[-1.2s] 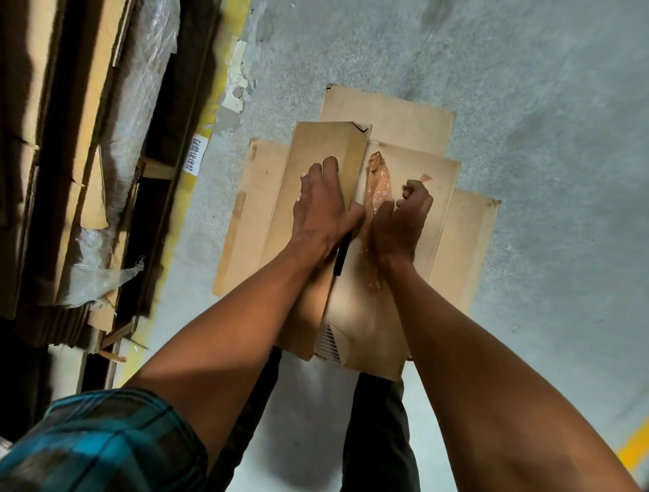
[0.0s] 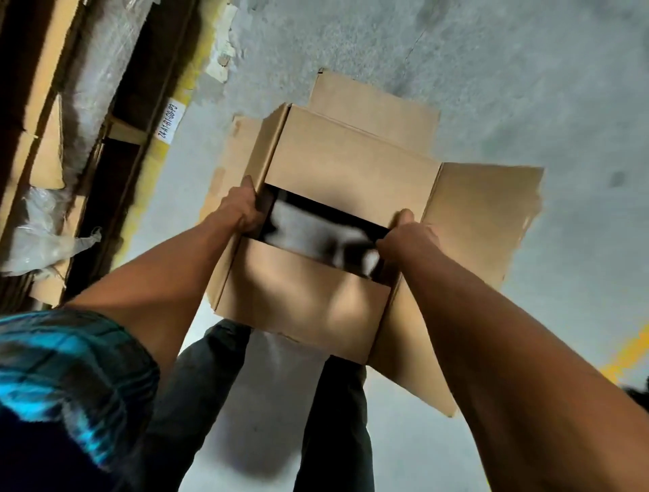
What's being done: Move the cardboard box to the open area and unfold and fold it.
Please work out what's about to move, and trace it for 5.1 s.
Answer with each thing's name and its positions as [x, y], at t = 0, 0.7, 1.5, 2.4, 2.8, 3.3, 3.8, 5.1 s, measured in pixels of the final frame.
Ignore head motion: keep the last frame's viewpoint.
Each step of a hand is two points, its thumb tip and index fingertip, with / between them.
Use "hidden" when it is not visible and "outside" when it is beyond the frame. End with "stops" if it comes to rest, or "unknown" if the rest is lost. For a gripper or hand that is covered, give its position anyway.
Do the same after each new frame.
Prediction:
brown cardboard box with hazard label: [340, 238] [340, 234] [347, 210] [384, 177] outside [366, 162] [361, 160] [357, 146]
left hand: [256, 217]/[245, 181] [253, 218]/[247, 183] [258, 214]/[250, 182] [280, 120]/[275, 89] outside [354, 168]/[334, 139] [384, 244]/[378, 224] [343, 170]/[336, 167]
right hand: [387, 248]/[401, 231] [378, 207]/[393, 149] [306, 281]/[308, 269] [282, 264]/[294, 268] outside [402, 169]/[399, 166] [379, 172]/[397, 153] [418, 76]/[440, 80]

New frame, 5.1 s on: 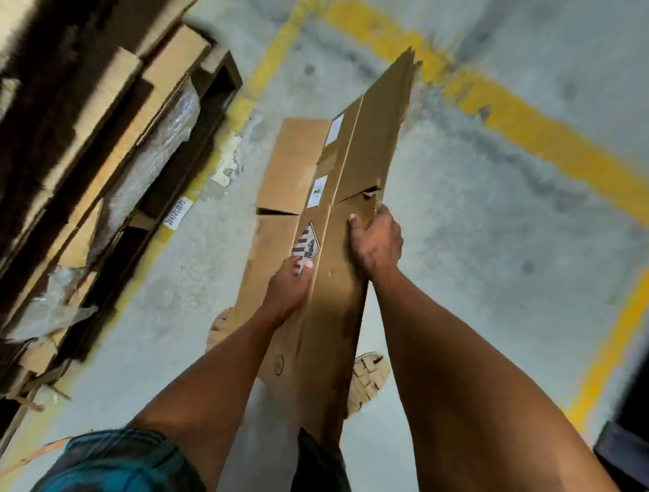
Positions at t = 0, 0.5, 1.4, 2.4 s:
left hand: [310, 264]/[306, 260] outside/[227, 13] unknown

